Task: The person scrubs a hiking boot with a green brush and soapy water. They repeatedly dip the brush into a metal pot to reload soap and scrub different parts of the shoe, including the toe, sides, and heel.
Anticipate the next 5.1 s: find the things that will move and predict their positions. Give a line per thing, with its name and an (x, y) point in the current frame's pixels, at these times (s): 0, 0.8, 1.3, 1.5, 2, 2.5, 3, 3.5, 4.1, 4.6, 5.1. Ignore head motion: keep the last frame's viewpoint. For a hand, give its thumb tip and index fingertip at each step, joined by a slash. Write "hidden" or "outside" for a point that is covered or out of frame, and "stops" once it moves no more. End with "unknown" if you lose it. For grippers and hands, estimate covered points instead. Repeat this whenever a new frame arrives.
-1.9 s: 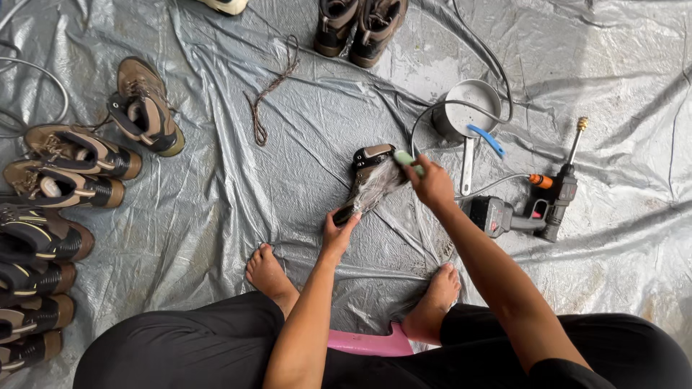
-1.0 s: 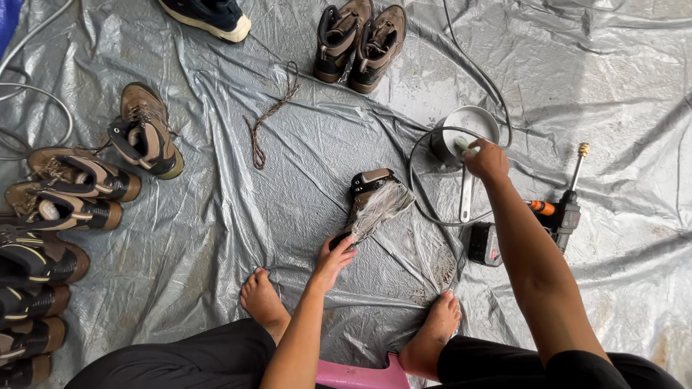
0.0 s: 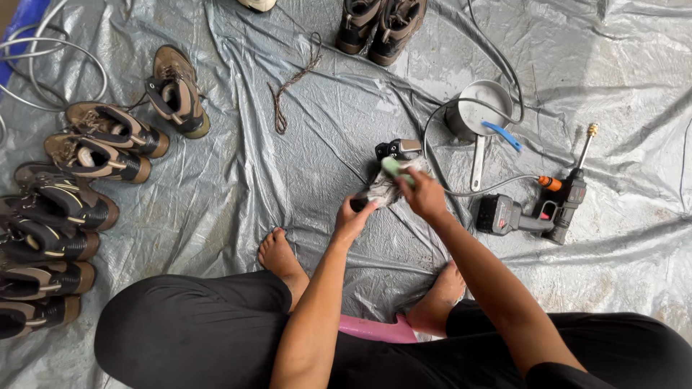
green scrub brush: (397, 171) (414, 170) (366, 198) (412, 165) (381, 189) (378, 195) (403, 179) (370, 212) (397, 176) (372, 177) (395, 171)
soapy unlaced hiking boot: (389, 176) (392, 176) (392, 175) (388, 176) (393, 171) (401, 175) (400, 181) (401, 179) (396, 174) (379, 168) (366, 173)
left hand: (380, 203)/(361, 198) (381, 204)/(361, 200) (374, 208)/(362, 208) (376, 206)/(361, 207) (373, 202)/(357, 201) (383, 211)/(366, 203) (385, 213)/(368, 201) (381, 221)/(371, 212) (381, 206)/(364, 202) (360, 181)/(338, 169) (349, 190)/(336, 179)
right hand: (397, 182)/(397, 173) (413, 181)/(415, 172) (373, 216)/(375, 204) (409, 177)/(412, 167) (385, 201)/(385, 194) (384, 210)/(385, 200) (405, 192)/(406, 183) (376, 223)/(378, 217) (397, 189)/(399, 180) (376, 192)/(375, 185) (389, 182)/(393, 176)

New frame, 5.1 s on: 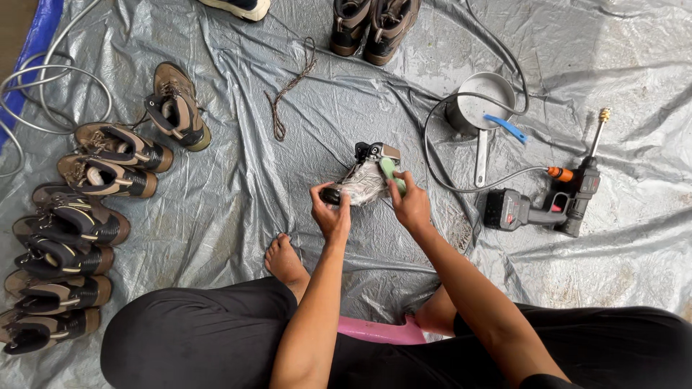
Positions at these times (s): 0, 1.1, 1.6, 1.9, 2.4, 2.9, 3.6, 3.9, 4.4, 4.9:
green scrub brush: (393, 174) (381, 180) (358, 195) (395, 183) (363, 188) (380, 182) (371, 200) (388, 176) (362, 196) (413, 164)
soapy unlaced hiking boot: (364, 177) (369, 180) (375, 173) (368, 174) (368, 173) (369, 180) (377, 182) (370, 183) (377, 180) (378, 183)
left hand: (348, 195)/(334, 185) (334, 193)/(335, 190) (329, 185)/(331, 186) (326, 189)/(329, 194) (327, 183)/(326, 190) (345, 195)/(333, 201) (360, 207)/(348, 214) stops
right hand: (387, 185)/(391, 178) (376, 192)/(379, 184) (355, 210)/(357, 200) (386, 194)/(390, 188) (358, 201)/(362, 193) (377, 198)/(384, 189) (372, 213)/(375, 204) (383, 188)/(387, 181) (363, 210)/(365, 201) (405, 172)/(410, 167)

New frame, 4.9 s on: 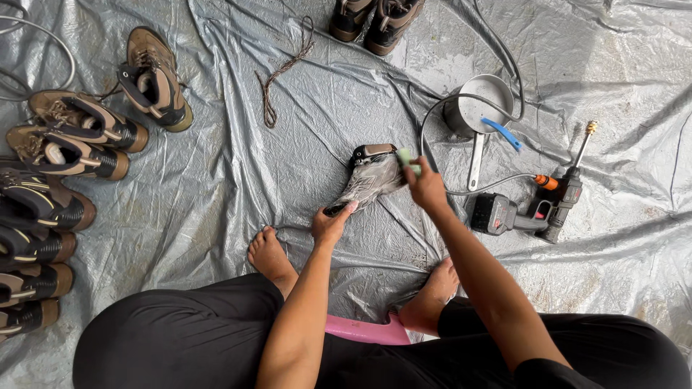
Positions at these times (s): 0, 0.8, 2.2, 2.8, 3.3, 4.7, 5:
green scrub brush: (409, 162) (418, 163) (379, 189) (416, 151) (409, 159) (407, 161) (386, 182)
left hand: (356, 205)/(336, 211) (358, 206)/(338, 211) (370, 203)/(343, 193) (383, 206)/(353, 192) stops
right hand: (400, 170)/(406, 165) (408, 170)/(414, 167) (374, 201)/(378, 193) (406, 156)/(414, 154) (399, 167)/(407, 164) (411, 175)/(408, 156) (389, 197)/(384, 181)

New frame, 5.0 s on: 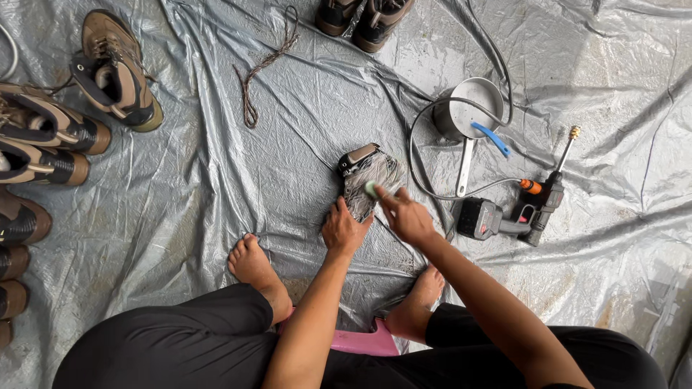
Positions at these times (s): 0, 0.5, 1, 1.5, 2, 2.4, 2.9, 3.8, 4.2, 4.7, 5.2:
green scrub brush: (375, 190) (404, 166) (402, 156) (358, 214) (374, 169) (376, 174) (467, 122) (358, 187) (369, 168) (361, 170) (355, 184)
soapy unlaced hiking boot: (367, 180) (367, 182) (365, 182) (363, 181) (364, 185) (363, 190) (369, 188) (369, 207) (369, 206) (366, 211) (371, 208)
left hand: (374, 214)/(343, 200) (374, 216)/(343, 201) (373, 214)/(342, 200) (366, 223)/(343, 204) (368, 225)/(346, 198) (338, 173)/(344, 181) (349, 171)/(347, 174) (331, 190)/(346, 192) (332, 195)/(351, 188) (341, 195)/(341, 198) (349, 198)/(346, 196)
right hand: (379, 205)/(373, 189) (405, 178)/(403, 164) (399, 166)/(400, 153) (364, 225)/(358, 208) (374, 186)/(374, 181) (380, 189)/(378, 170) (462, 132)/(465, 123) (368, 196)/(370, 186) (371, 179)/(373, 173) (361, 179)/(363, 174) (362, 194)/(360, 190)

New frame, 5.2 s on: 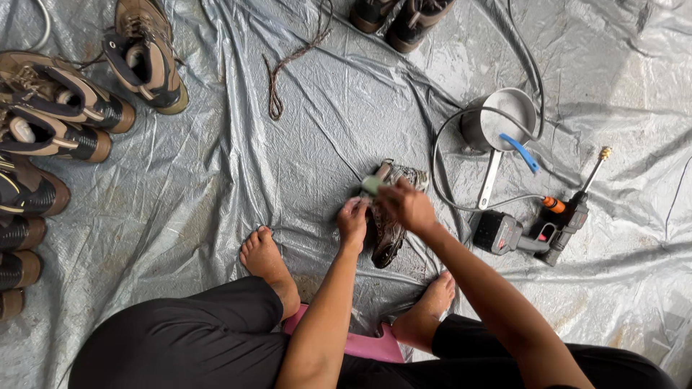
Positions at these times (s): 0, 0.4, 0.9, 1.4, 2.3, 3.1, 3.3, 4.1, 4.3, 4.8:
green scrub brush: (376, 187) (395, 163) (361, 169) (383, 155) (356, 186) (398, 159) (368, 192) (372, 181) (392, 162) (369, 180)
soapy unlaced hiking boot: (389, 212) (378, 201) (379, 197) (379, 199) (382, 201) stops
left hand: (367, 200)/(364, 198) (366, 173)/(362, 170) (355, 175)/(348, 172) (360, 186)/(355, 180) (363, 186)/(363, 183) (359, 186)/(359, 182) (355, 183)/(357, 179) (358, 179)/(360, 177) (359, 181)/(361, 181) (358, 183)/(360, 184)
right hand: (382, 197)/(380, 193) (397, 173)/(398, 165) (361, 180)/(363, 175) (383, 164)/(388, 162) (361, 196)/(360, 190) (394, 169)/(398, 168) (372, 203)/(372, 198) (375, 191)/(374, 186) (389, 173)/(394, 169) (373, 188)/(374, 184)

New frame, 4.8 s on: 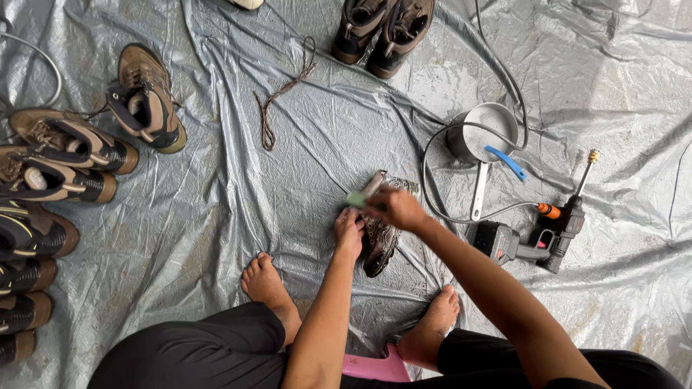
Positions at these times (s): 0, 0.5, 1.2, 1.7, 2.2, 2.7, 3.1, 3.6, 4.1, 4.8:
green scrub brush: (361, 201) (396, 177) (395, 181) (381, 185) (373, 198) (394, 179) (390, 184) (371, 209) (403, 175) (393, 182)
right hand: (365, 208)/(367, 205) (393, 186)/(398, 183) (394, 190)/(398, 186) (381, 194)/(384, 192) (379, 209)/(379, 204) (396, 191)/(399, 186) (389, 194)/(395, 191) (377, 217)/(378, 217) (401, 183)/(406, 182) (392, 191)/(397, 189)

